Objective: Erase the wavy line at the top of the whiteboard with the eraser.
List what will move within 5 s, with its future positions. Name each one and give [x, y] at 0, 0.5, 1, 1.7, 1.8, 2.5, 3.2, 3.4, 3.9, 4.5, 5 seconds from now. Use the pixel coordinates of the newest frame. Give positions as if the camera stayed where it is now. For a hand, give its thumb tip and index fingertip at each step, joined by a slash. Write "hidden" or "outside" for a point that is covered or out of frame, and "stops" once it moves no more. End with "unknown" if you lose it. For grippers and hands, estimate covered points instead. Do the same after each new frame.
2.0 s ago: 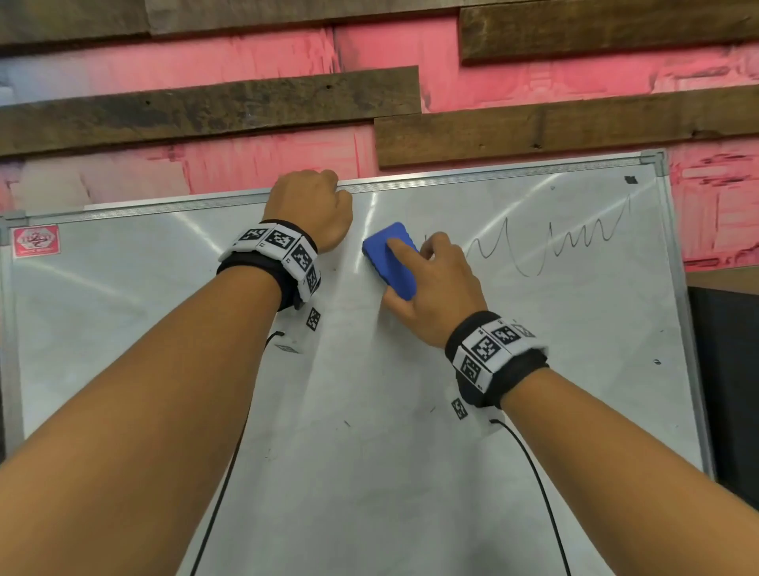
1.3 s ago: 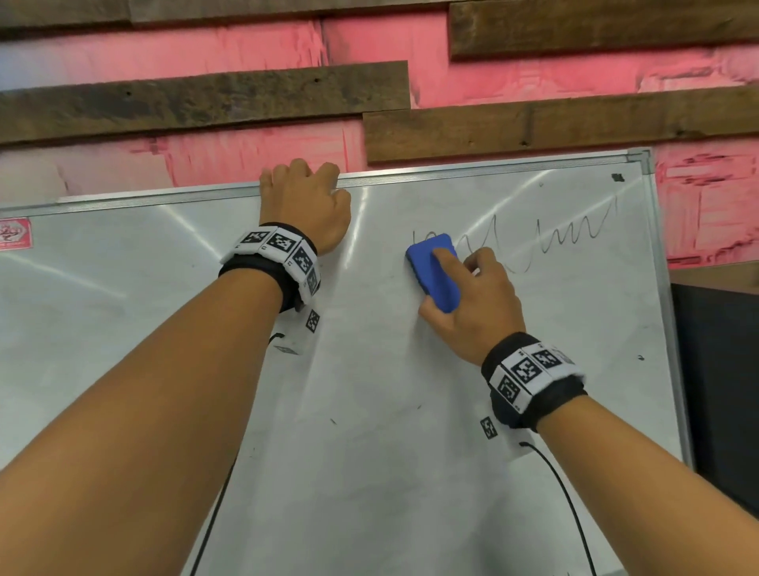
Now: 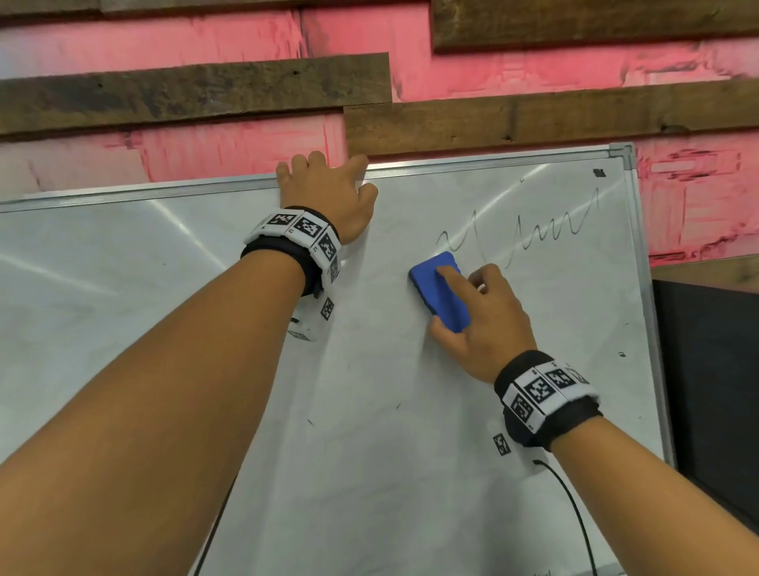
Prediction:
blue whiteboard eraser: [442, 292] [480, 277] [495, 260] [503, 281] [521, 284] [493, 280] [536, 283] [554, 243] [567, 247] [591, 221] [595, 275]
left hand: [361, 182]/[353, 174] [386, 182]/[364, 176] [390, 186]/[372, 172] stops
right hand: [434, 319]/[444, 271] [470, 299]/[482, 254] [486, 280]/[499, 237] [496, 300]/[507, 256] [510, 300]/[523, 258] [485, 301]/[495, 258] [525, 296]/[541, 254] [542, 255]/[564, 215] [555, 258]/[576, 222] [582, 234]/[603, 204] [584, 285]/[606, 255]

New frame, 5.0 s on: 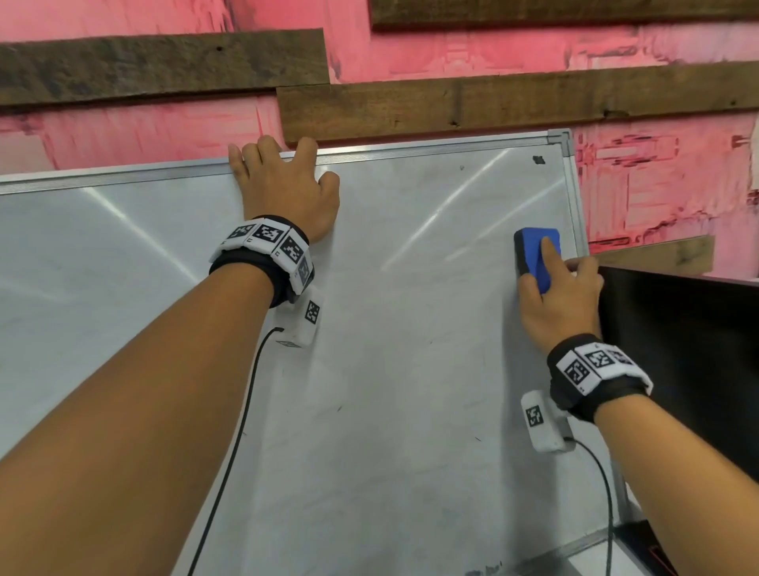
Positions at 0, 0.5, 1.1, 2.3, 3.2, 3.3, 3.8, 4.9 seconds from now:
blue whiteboard eraser: [540, 264] [502, 307] [417, 347] [321, 437] [267, 483] [301, 485] [481, 463] outside
left hand: [320, 178]/[306, 160] [318, 183]/[306, 163] [316, 198]/[307, 162] [300, 285]/[305, 239] [185, 449]/[219, 413] [192, 459]/[223, 422] [337, 513]/[340, 448] outside
right hand: [529, 274]/[550, 243] [485, 318]/[514, 280] [403, 369]/[421, 322] [318, 474]/[318, 418] [286, 511]/[266, 463] [317, 515]/[297, 466] [465, 468]/[490, 428] outside

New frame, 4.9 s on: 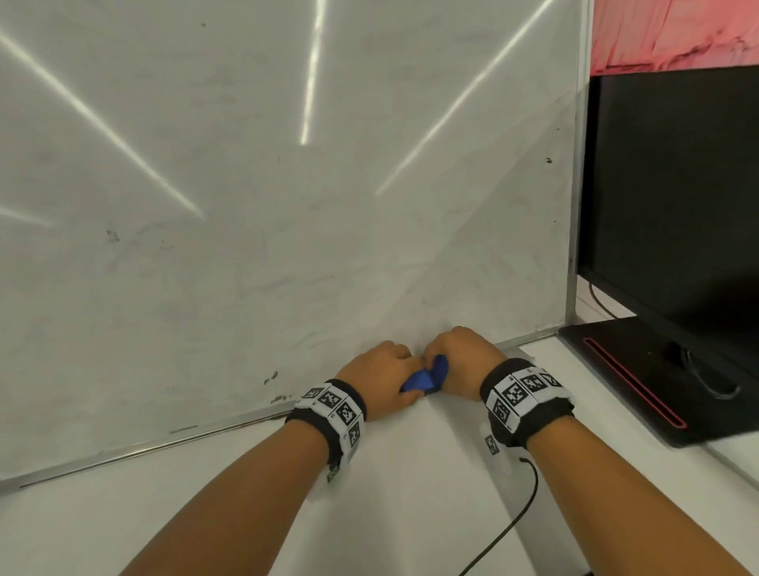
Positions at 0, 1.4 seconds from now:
left hand: [419, 391]/[417, 371] [343, 447]/[332, 458]
right hand: [436, 383]/[433, 379] [367, 446]/[374, 442]

